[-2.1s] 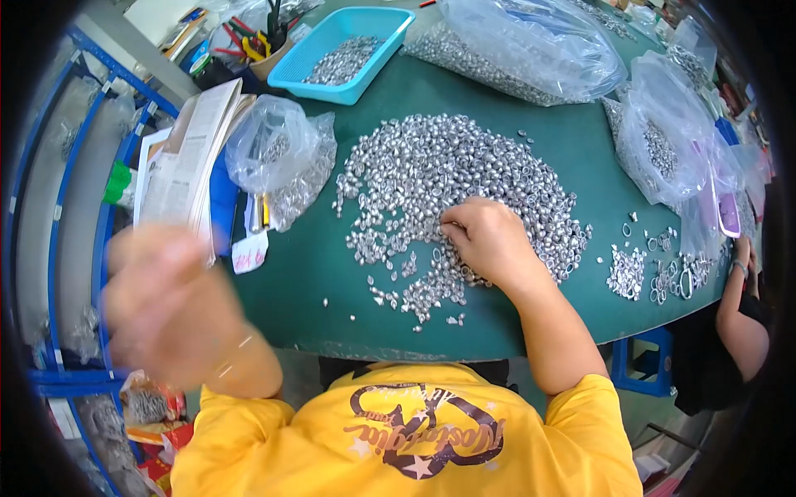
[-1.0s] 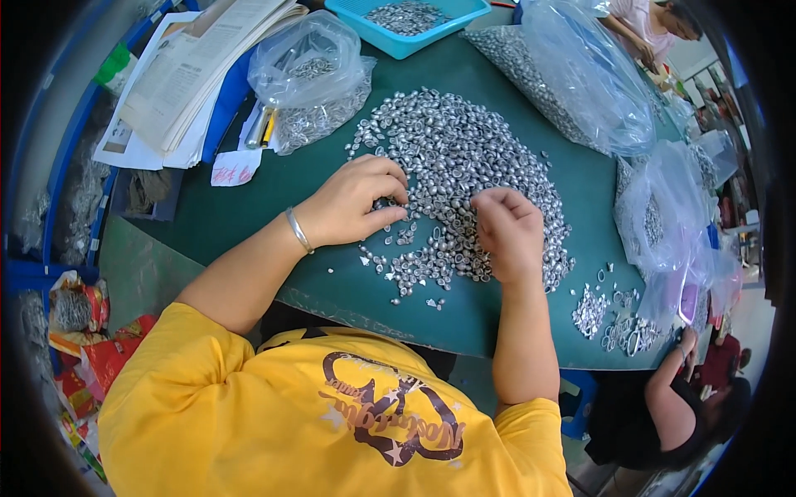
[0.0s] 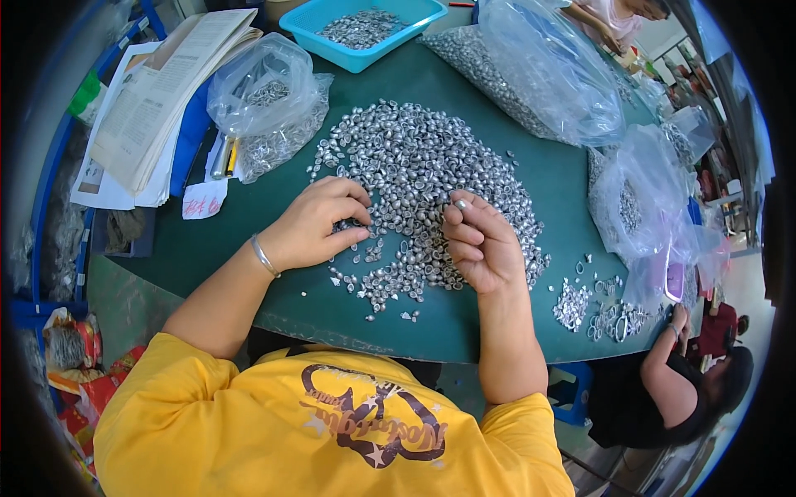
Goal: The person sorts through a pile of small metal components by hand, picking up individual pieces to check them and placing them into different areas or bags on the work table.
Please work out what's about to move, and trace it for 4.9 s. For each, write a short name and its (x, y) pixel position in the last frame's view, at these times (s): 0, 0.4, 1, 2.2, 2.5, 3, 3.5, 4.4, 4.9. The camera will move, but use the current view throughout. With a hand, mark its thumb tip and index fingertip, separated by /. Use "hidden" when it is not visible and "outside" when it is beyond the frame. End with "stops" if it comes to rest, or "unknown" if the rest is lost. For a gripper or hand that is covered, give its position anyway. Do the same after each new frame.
right hand: (468, 202)/(459, 192) (498, 196)/(488, 196) (430, 196)/(426, 188) (439, 230)/(441, 223) (435, 229)/(439, 222) (432, 231)/(436, 226) (473, 201)/(465, 201) (481, 198)/(472, 193) (491, 189)/(479, 195)

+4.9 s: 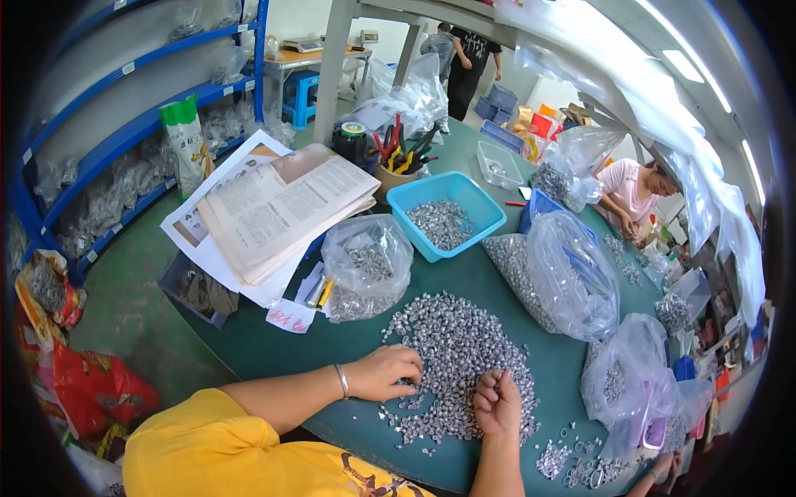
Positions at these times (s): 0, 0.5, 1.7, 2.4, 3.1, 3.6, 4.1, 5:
small silver metal cap: hidden hidden hidden hidden (457, 426) (470, 442) hidden hidden
left hand: (412, 392)/(414, 384) (410, 391)/(414, 384) (409, 399)/(415, 390) (438, 412)/(441, 407) (436, 404)/(446, 400) (415, 364)/(417, 360) (405, 352)/(404, 348) (404, 351)/(404, 349)
right hand: (510, 371)/(499, 374) (576, 313)/(571, 310) (470, 422)/(474, 419) (463, 427)/(469, 423) (456, 432)/(473, 419) (481, 442)/(473, 434) (487, 430)/(478, 430) (459, 428)/(457, 419)

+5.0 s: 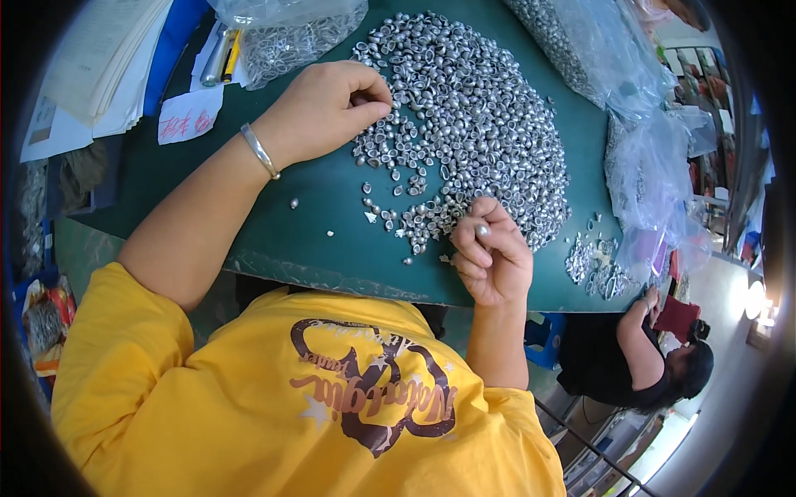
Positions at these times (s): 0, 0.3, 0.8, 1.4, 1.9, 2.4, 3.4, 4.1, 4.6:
small silver metal cap: hidden hidden (466, 212) (443, 212) (441, 220) hidden hidden hidden hidden
left hand: (381, 107)/(380, 104) (382, 109)/(383, 103) (382, 111)/(381, 106) (429, 211)/(428, 198) (423, 218)/(426, 208) (404, 128)/(411, 117) (401, 131)/(404, 123) stops
right hand: (487, 226)/(483, 211) (427, 221)/(430, 206) (478, 208)/(460, 197) (447, 218)/(444, 203) (445, 225)/(446, 213) (512, 207)/(504, 204) (512, 201)/(502, 202) (520, 193)/(503, 183) (535, 178)/(521, 186)

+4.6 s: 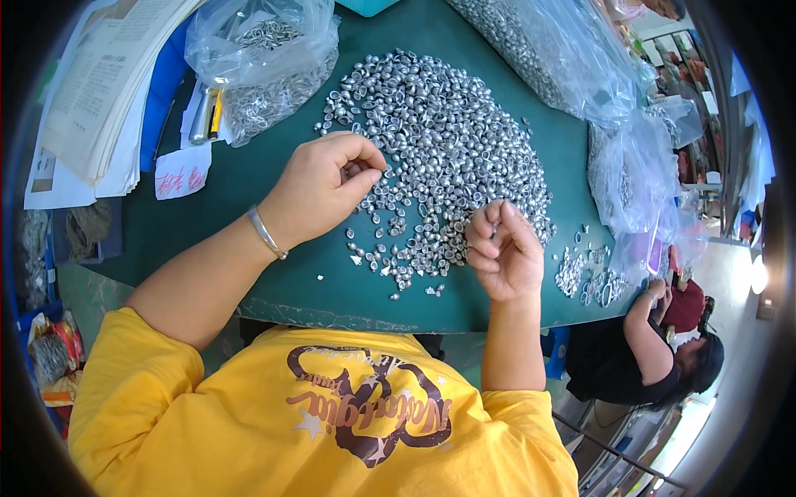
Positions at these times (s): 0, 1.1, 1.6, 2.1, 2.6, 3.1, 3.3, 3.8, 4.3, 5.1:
small silver metal cap: hidden (465, 196) (482, 200) hidden hidden hidden hidden hidden hidden hidden
left hand: (375, 174)/(377, 165) (375, 174)/(378, 168) (375, 175)/(377, 169) (371, 178)/(372, 170) (372, 173)/(372, 169) (369, 171)/(371, 161) (368, 173)/(369, 164) (418, 246)/(430, 239) (423, 241)/(431, 238) (433, 237)/(446, 218)
right hand: (511, 204)/(497, 214) (470, 199)/(453, 198) (492, 195)/(480, 186) (572, 135)/(573, 149) (653, 63)/(644, 50) (456, 275)/(446, 260) (466, 271)/(470, 261) (465, 264)/(469, 259) (469, 258)/(483, 248) (467, 260)/(481, 253)

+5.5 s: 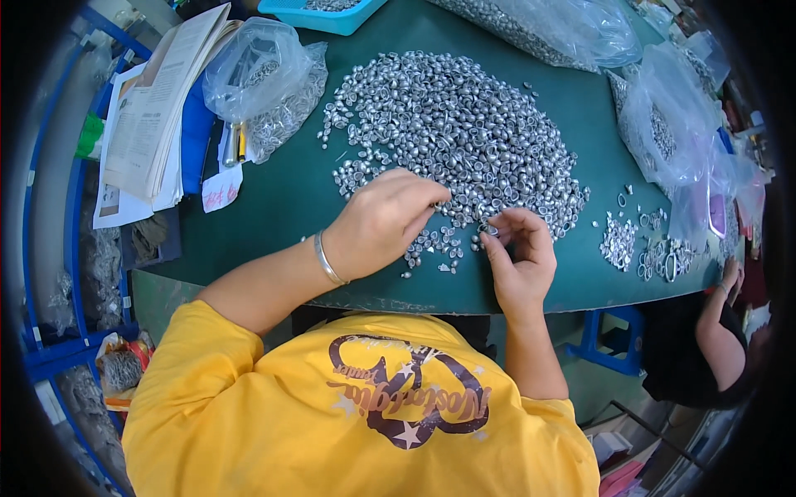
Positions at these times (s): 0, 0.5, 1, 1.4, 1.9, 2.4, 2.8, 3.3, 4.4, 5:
left hand: (430, 207)/(444, 194) (428, 209)/(433, 205) (420, 204)/(423, 198) (357, 189)/(352, 183) (389, 275)/(402, 254) (437, 250)/(440, 244) (444, 244)/(447, 240) (438, 221)/(449, 219) (449, 256)/(449, 247) (450, 242)/(456, 234)
right hand: (486, 233)/(505, 209) (487, 231)/(506, 209) (499, 229)/(496, 218) (576, 66)/(572, 57) (515, 195)/(510, 186) (481, 252)/(482, 242) (495, 262)/(494, 252) (502, 275)/(497, 260) (468, 252)/(471, 246) (464, 266)/(465, 259)

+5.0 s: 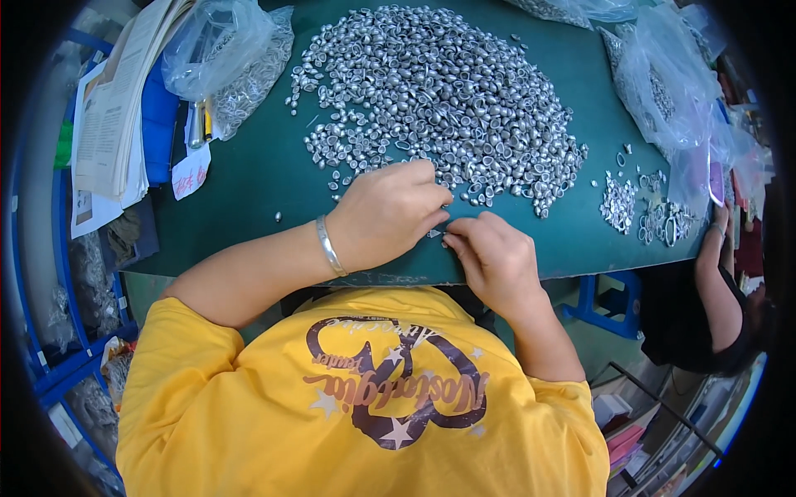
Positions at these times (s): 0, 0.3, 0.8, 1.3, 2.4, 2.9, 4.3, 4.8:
left hand: (440, 211)/(446, 202) (440, 192)/(442, 190) (436, 195)/(438, 188) (425, 165)/(431, 161) (428, 188)/(425, 182) (389, 156)/(391, 155) (347, 175)/(357, 150) (368, 204)/(372, 198)
right hand: (456, 235)/(457, 228) (494, 208)/(493, 206) (515, 201)/(509, 199) (525, 201)/(521, 198) (464, 217)/(471, 215) (511, 196)/(501, 196) (503, 218)/(504, 206) (452, 217)/(456, 213)

